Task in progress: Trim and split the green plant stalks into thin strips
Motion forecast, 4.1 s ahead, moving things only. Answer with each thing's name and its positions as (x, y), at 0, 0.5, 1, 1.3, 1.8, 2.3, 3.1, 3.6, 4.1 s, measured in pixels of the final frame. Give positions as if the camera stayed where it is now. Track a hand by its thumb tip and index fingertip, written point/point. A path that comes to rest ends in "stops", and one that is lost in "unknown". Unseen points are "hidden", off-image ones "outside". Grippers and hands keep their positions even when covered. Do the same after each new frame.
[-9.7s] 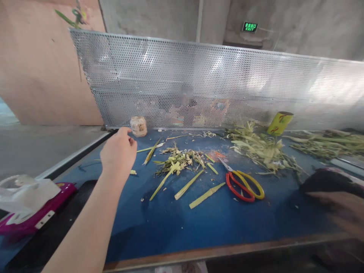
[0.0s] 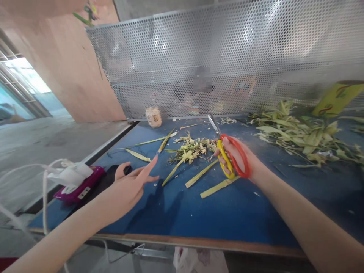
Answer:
left hand: (140, 182)/(156, 159) (140, 193)/(150, 165) (160, 200)/(174, 170) (156, 199)/(169, 167) (157, 202)/(169, 171) (156, 160)/(156, 131) (157, 176)/(166, 150) (149, 188)/(151, 159) (150, 183)/(147, 152)

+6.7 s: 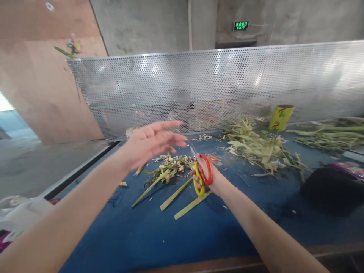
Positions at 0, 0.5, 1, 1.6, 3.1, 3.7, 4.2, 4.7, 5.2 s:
red and yellow scissors: (200, 165) (201, 164) (204, 161) (206, 160) (209, 158) (204, 162) (198, 165) stops
narrow green stalk strip: (146, 192) (146, 192) (146, 192) (136, 195) (154, 195) stops
left hand: (172, 135)/(179, 125) (162, 162)/(163, 150) (161, 172)/(159, 148) (150, 190)/(145, 154) (155, 146)/(154, 135) (147, 178)/(148, 158) (150, 169)/(151, 151) (160, 162)/(153, 146) (164, 168)/(152, 145)
right hand: (194, 152)/(194, 160) (196, 152)/(195, 159) (200, 149)/(199, 158) (203, 148)/(202, 157) (205, 145)/(205, 152) (193, 157)/(199, 157) (191, 157)/(193, 160) stops

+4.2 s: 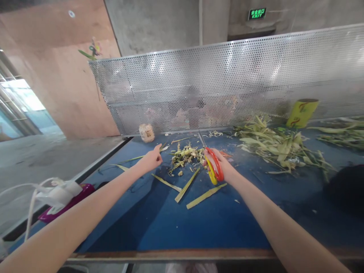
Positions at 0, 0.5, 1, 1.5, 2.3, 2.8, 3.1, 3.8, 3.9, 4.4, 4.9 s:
red and yellow scissors: (210, 159) (209, 159) (209, 160) (209, 159) (208, 160) (208, 160) (209, 160) (211, 154) (211, 155) (208, 154) (203, 161)
small tangled sprig of plant scraps: hidden hidden hidden hidden hidden (178, 166) (177, 163) (156, 156) (153, 175) (158, 182) (158, 182)
left hand: (163, 162)/(163, 145) (173, 155)/(165, 140) (176, 161)/(165, 139) (178, 154)/(160, 139) (170, 161)/(164, 141) (168, 158)/(171, 140) (166, 138)/(160, 123) (166, 110)/(163, 97) (167, 105)/(163, 94) (185, 129)/(183, 115) (192, 154)/(191, 138)
right hand: (204, 150)/(205, 154) (202, 151)/(204, 155) (202, 151)/(204, 156) (201, 151)/(204, 155) (200, 153)/(203, 156) (199, 152)/(203, 155) (199, 152)/(203, 155) (218, 139)/(202, 148) (217, 139)/(203, 149) (212, 147)/(201, 149) (194, 170)/(198, 154)

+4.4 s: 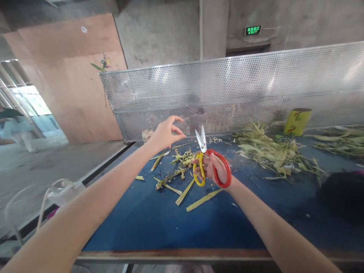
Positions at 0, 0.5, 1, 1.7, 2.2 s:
red and yellow scissors: (207, 159) (202, 165) (204, 170) (198, 181) (202, 175)
left hand: (186, 136)/(184, 123) (192, 158)/(191, 144) (169, 154)/(163, 138) (171, 159)/(167, 141) (170, 156)/(161, 139)
right hand: (210, 152)/(200, 154) (193, 173)/(198, 159) (207, 155)/(194, 170) (207, 156)/(194, 195) (216, 150)/(202, 182)

